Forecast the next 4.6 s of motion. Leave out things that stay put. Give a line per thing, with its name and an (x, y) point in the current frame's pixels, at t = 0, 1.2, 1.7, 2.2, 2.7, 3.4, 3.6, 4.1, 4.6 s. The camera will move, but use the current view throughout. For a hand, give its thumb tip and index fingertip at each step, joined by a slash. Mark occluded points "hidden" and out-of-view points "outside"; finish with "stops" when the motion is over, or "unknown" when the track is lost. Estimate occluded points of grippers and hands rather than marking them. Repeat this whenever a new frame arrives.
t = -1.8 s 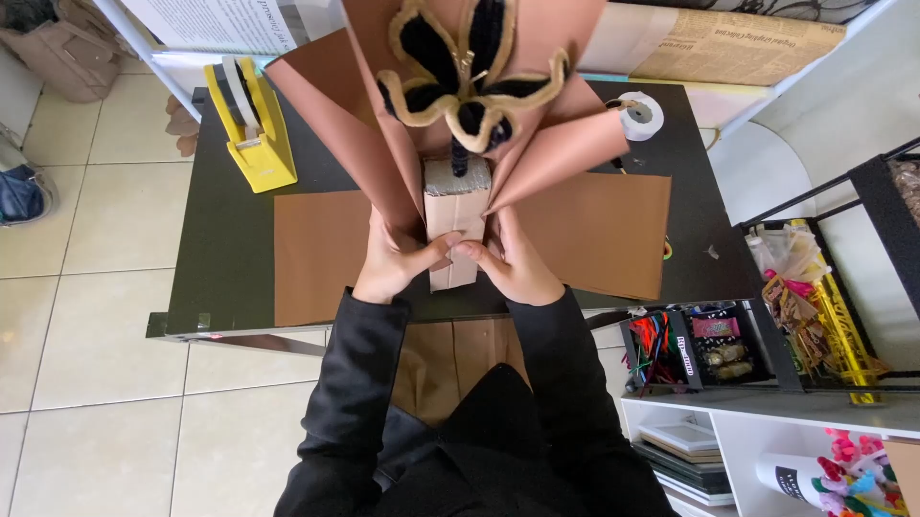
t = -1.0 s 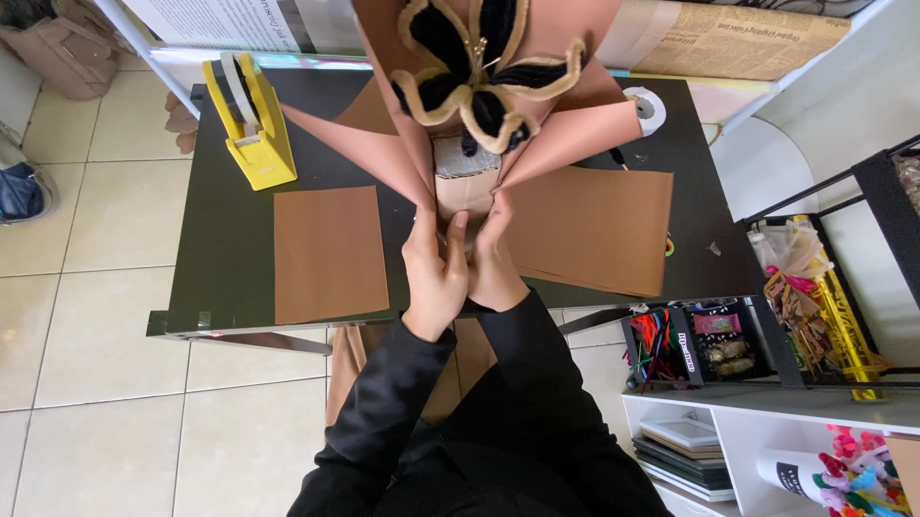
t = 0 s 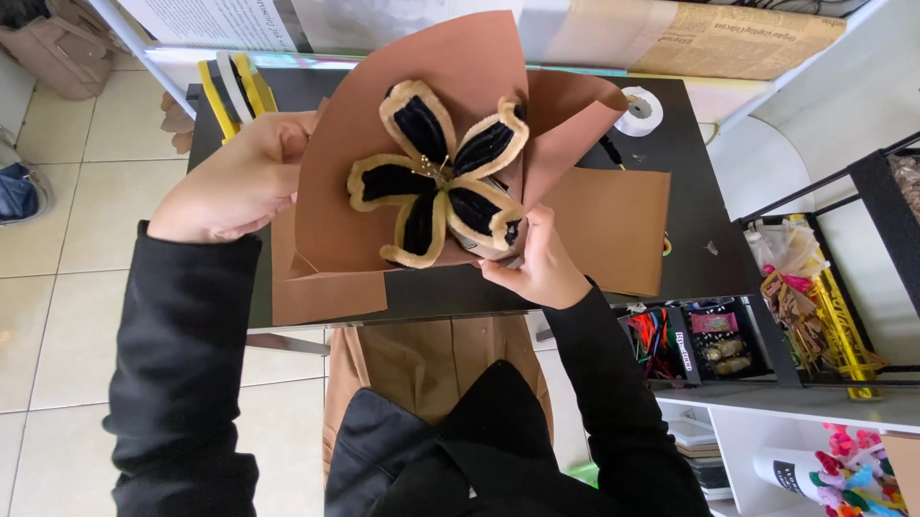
black lily bouquet with cardboard base and copper wrap: (467, 194) (403, 283) (512, 181) (463, 245) (449, 275) (441, 258) (451, 251) (441, 256) (438, 257)
copper wrapping paper sheet: (305, 180) (378, 239) (508, 181) (452, 223) (425, 242) (443, 236) (453, 229) (439, 236) (436, 242)
left hand: (333, 144)/(371, 129) (372, 252)/(384, 260) (300, 185)/(313, 115) (435, 187)/(426, 181) (397, 180)/(389, 183) (377, 185)/(377, 198) (395, 227)/(396, 231) (398, 254)/(401, 263) (378, 246)/(381, 252)
right hand: (493, 262)/(521, 233) (482, 281)/(472, 251) (554, 278)/(488, 266) (512, 309)/(455, 325) (503, 338)/(446, 357) (514, 332)/(445, 321) (517, 329)/(446, 315) (510, 331)/(436, 325) (511, 343)/(441, 339)

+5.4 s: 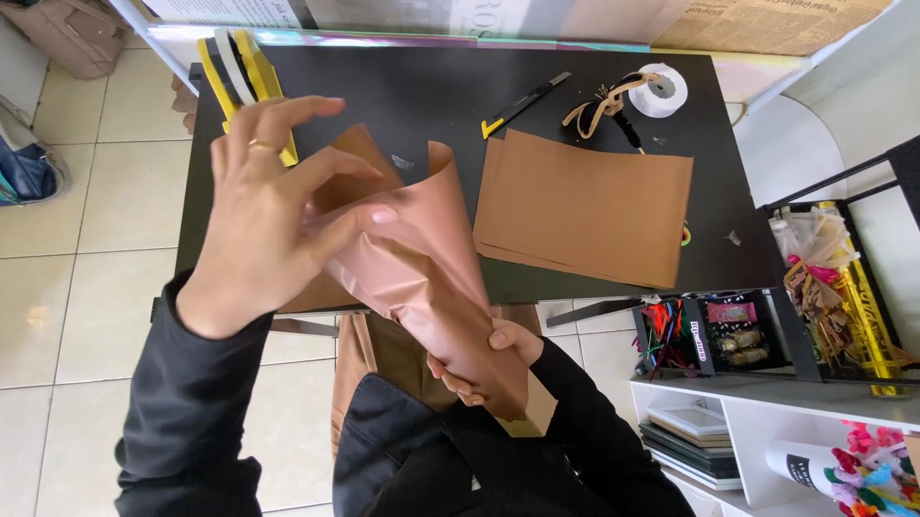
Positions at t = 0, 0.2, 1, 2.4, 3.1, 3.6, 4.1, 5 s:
black lily bouquet with cardboard base and copper wrap: (428, 287) (427, 286) (434, 249) (506, 183) (482, 123) (492, 122) (492, 124) (484, 127)
copper wrapping paper sheet: (410, 258) (411, 257) (441, 235) (450, 146) (400, 96) (398, 91) (406, 95) (392, 102)
left hand: (386, 212)/(365, 189) (396, 196)/(397, 206) (332, 182)/(321, 166) (449, 291)/(427, 248) (463, 245)/(436, 199) (461, 241)/(433, 195) (449, 240)/(423, 190) (422, 226)/(422, 240)
right hand: (491, 345)/(438, 364) (491, 348)/(439, 369) (489, 341)/(437, 339) (520, 286)/(460, 247) (502, 228)/(500, 203) (509, 212)/(496, 217) (508, 217)/(500, 223) (502, 223)/(499, 228)

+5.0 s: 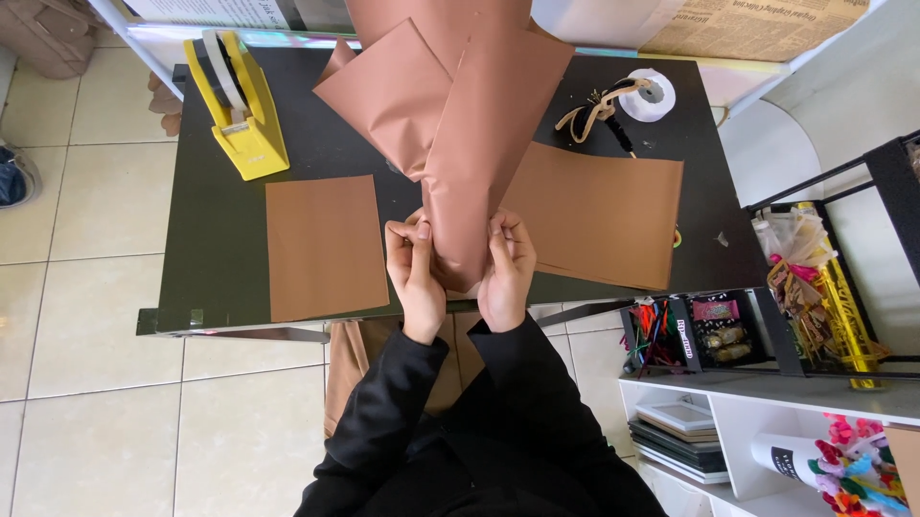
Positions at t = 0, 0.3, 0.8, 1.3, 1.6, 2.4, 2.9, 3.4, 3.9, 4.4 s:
black lily bouquet with cardboard base and copper wrap: (482, 129) (481, 130) (476, 121) (424, 156) (429, 157) (484, 143) (470, 137) (471, 145) (465, 143) (462, 144)
copper wrapping paper sheet: (388, 103) (385, 104) (410, 84) (328, 181) (321, 189) (412, 141) (382, 129) (395, 158) (369, 141) (366, 142)
left hand: (419, 229)/(420, 244) (414, 226)/(401, 228) (448, 237)/(433, 203) (413, 260)/(420, 271) (420, 257)/(439, 239) (489, 232)/(440, 197) (483, 225)/(431, 189) (462, 239)/(450, 190) (423, 221)/(435, 188) (428, 216)/(431, 176)
right hand: (499, 225)/(496, 230) (496, 227)/(494, 234) (480, 234)/(484, 245) (416, 267)/(476, 221) (433, 263)/(483, 238) (459, 224)/(495, 215) (465, 216)/(500, 197) (450, 239)/(503, 204) (441, 235)/(496, 205) (440, 235)/(496, 201)

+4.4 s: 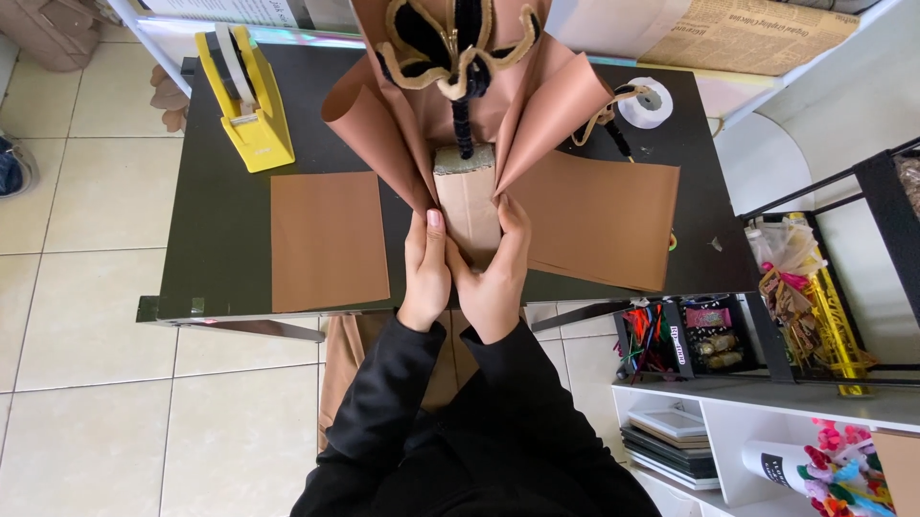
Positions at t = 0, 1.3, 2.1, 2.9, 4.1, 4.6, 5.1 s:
black lily bouquet with cardboard base and copper wrap: (467, 141) (471, 141) (461, 141) (478, 125) (511, 141) (452, 160) (476, 132)
copper wrapping paper sheet: (374, 136) (388, 157) (358, 180) (401, 112) (404, 207) (402, 218) (402, 218)
left hand: (432, 211)/(436, 172) (362, 147)/(346, 160) (346, 106)/(351, 102) (383, 171)/(381, 106) (394, 199)/(357, 155) (363, 30)/(337, 45) outside
right hand: (444, 229)/(499, 197) (471, 231)/(512, 200) (451, 235)/(499, 211) (443, 218)/(497, 191) (472, 233)/(540, 203) (464, 234)/(508, 200) (482, 224)/(528, 181)

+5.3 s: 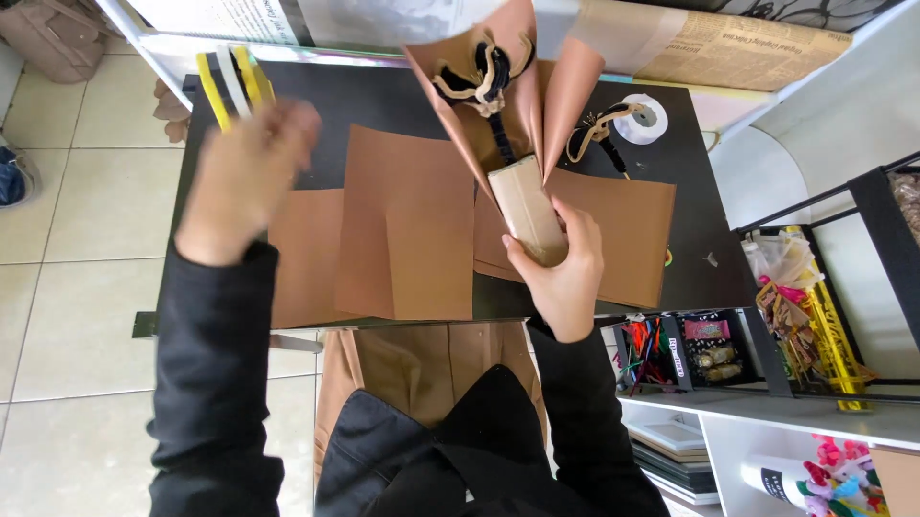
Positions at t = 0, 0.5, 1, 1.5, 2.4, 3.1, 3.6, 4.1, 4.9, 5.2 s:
black lily bouquet with cardboard base and copper wrap: (510, 158) (523, 169) (521, 174) (521, 174) (521, 174) (521, 174) (521, 174) (521, 174) (488, 135) (472, 136)
copper wrapping paper sheet: (407, 223) (396, 213) (392, 271) (376, 263) (410, 234) (403, 229) (395, 209) (400, 174) (373, 114) (368, 112)
left hand: (304, 115)/(316, 128) (357, 209)/(342, 206) (334, 286)/(317, 238) (342, 277)/(309, 237) (403, 312)/(380, 279) (401, 302)/(380, 268) (400, 294)/(373, 256) (398, 273)/(391, 243) (413, 208)/(389, 175) (417, 209)/(401, 179)
right hand: (512, 238)/(552, 201) (517, 224)/(555, 196) (507, 271)/(521, 233) (386, 358)/(377, 347) (429, 304)/(423, 314) (470, 263)/(478, 244) (417, 295)/(430, 247) (423, 277)/(435, 249) (436, 230)/(496, 196) (419, 227)/(489, 192)

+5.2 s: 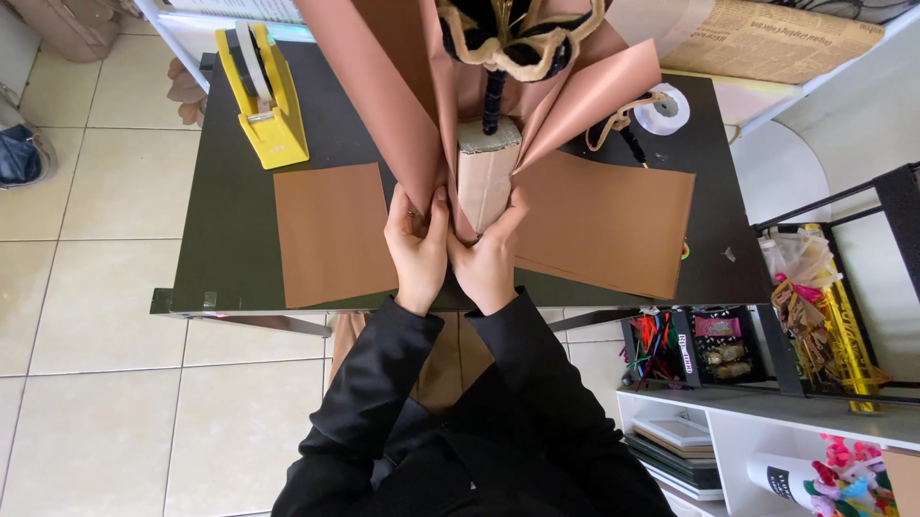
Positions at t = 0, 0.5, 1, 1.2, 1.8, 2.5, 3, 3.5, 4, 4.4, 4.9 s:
black lily bouquet with cardboard base and copper wrap: (493, 121) (492, 123) (473, 126) (471, 125) (466, 127) (466, 128) (468, 135) (476, 134) (483, 128) (483, 127) (513, 142)
copper wrapping paper sheet: (391, 93) (381, 96) (362, 113) (360, 120) (360, 111) (363, 118) (353, 116) (365, 123) (374, 113) (380, 111) (415, 120)
left hand: (435, 194)/(420, 163) (429, 197)/(416, 167) (430, 211)/(430, 192) (430, 218)/(434, 197) (417, 212)/(428, 187) (426, 206)/(425, 173) (425, 204)/(429, 171) (438, 210)/(452, 182) (434, 213)/(446, 182) (431, 218)/(431, 175) (425, 211)/(450, 197)
right hand: (437, 212)/(509, 178) (437, 233)/(495, 182) (439, 241)/(495, 186) (443, 237)/(496, 184) (435, 239)/(491, 178) (441, 234)/(494, 174) (453, 235)/(496, 181) (477, 249)/(504, 188) (481, 235)/(529, 190) (463, 233)/(524, 185) (473, 242)/(504, 205)

